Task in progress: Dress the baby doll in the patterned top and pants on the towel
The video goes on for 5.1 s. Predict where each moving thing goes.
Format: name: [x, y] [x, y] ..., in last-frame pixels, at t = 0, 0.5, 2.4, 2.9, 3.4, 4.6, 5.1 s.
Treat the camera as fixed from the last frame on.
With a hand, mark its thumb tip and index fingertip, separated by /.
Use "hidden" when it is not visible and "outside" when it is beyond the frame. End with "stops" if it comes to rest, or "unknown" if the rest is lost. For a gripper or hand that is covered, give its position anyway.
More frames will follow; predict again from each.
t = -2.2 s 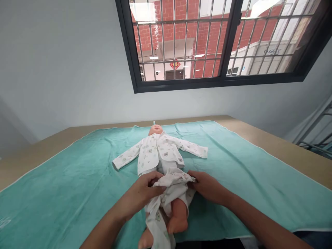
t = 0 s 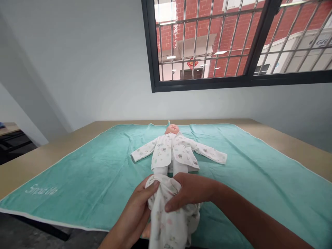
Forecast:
white patterned baby pants: [170, 213] [167, 205] [143, 205] [153, 192] [155, 192] [167, 187] [175, 172]
baby doll: [172, 165] [171, 162] hidden hidden [172, 153] stops
right hand: [170, 213]/[166, 202] [167, 214]/[162, 200] [152, 210]/[157, 196] [158, 206]/[161, 195] [172, 192]/[170, 186] [218, 143]/[218, 139] unknown

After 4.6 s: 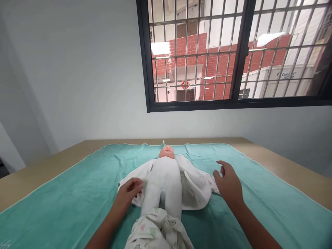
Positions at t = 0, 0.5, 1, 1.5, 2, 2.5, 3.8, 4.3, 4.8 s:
white patterned baby pants: [158, 232] [168, 209] [164, 206] [163, 213] [173, 207] [172, 208] [169, 192] [171, 195] [172, 199]
white patterned baby top: [170, 181] [170, 173] stops
baby doll: [164, 183] [164, 183] [164, 183] [164, 183] [164, 183] [164, 183] [169, 170] stops
left hand: [140, 184]/[141, 184] [156, 210]/[156, 213] [155, 203]/[149, 206] [149, 193]/[146, 196] [160, 171]/[157, 174] [158, 172]/[156, 179] [152, 189]/[155, 186] [156, 183]/[155, 187] [162, 178]/[162, 177]

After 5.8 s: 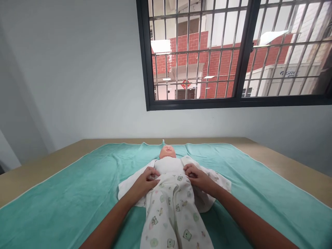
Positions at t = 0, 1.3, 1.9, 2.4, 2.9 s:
white patterned baby pants: [173, 212] [171, 199] [171, 199] [171, 201] [171, 209]
baby doll: [170, 176] [170, 173] [170, 169] [171, 171] [171, 175]
left hand: [159, 180]/[159, 179] [158, 183]/[158, 180] [155, 175]/[154, 172] [158, 175]/[156, 170] [155, 172]/[156, 174]
right hand: [186, 179]/[187, 179] [185, 179]/[187, 177] [185, 177]/[188, 178] [187, 173]/[186, 173] [188, 171]/[183, 172]

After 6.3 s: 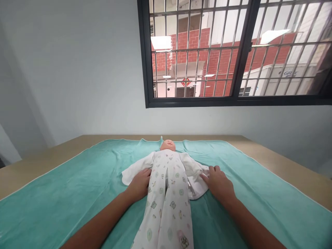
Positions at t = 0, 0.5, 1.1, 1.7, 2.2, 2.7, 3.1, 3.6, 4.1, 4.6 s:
white patterned baby pants: [167, 201] [167, 198] [165, 198] [157, 201] [160, 206] stops
white patterned baby top: [170, 170] [167, 170] [163, 170] [161, 170] [165, 172] stops
left hand: [157, 184]/[158, 182] [155, 184]/[159, 185] [151, 195]/[154, 197] [150, 191]/[151, 195] [135, 168]/[131, 169] [131, 163]/[131, 166] [161, 165]/[164, 161] [158, 170]/[160, 170] [155, 172]/[147, 180] [153, 178]/[142, 192]
right hand: [203, 176]/[209, 176] [201, 177]/[203, 177] [204, 161]/[204, 162] [168, 159]/[166, 162] [162, 157]/[164, 160] [164, 159]/[161, 158] [169, 159]/[162, 147] [175, 157]/[169, 157] [168, 159]/[166, 154] [170, 159]/[167, 156]

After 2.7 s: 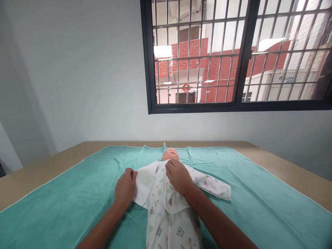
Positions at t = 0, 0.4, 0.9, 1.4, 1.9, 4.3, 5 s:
left hand: [135, 173]/[135, 176] [168, 176]/[170, 172] [164, 182]/[166, 182] [161, 184]/[152, 193] [159, 191]/[148, 207] [150, 183]/[141, 194] [166, 173]/[163, 181]
right hand: [169, 169]/[167, 168] [175, 169]/[168, 157] [181, 167]/[175, 166] [173, 169]/[171, 163] [176, 169]/[173, 166] outside [168, 185]/[173, 182]

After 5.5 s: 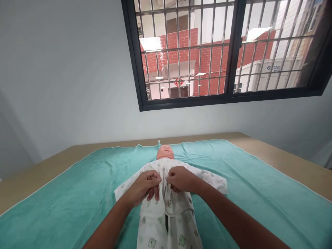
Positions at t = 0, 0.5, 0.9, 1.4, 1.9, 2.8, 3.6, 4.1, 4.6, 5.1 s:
left hand: [161, 177]/[158, 183] [161, 181]/[157, 184] [162, 180]/[157, 184] [165, 175]/[162, 182] [161, 174]/[158, 184] [164, 177]/[161, 186] [161, 178]/[160, 186] [156, 170]/[159, 169] [166, 168]/[162, 173] [168, 160]/[167, 165]
right hand: [170, 181]/[174, 184] [169, 185]/[172, 187] [173, 186]/[176, 191] [170, 180]/[171, 189] [166, 179]/[168, 187] [162, 187]/[169, 188] [163, 182]/[166, 193] [172, 166]/[172, 172] [168, 176]/[174, 179] [169, 160]/[169, 165]

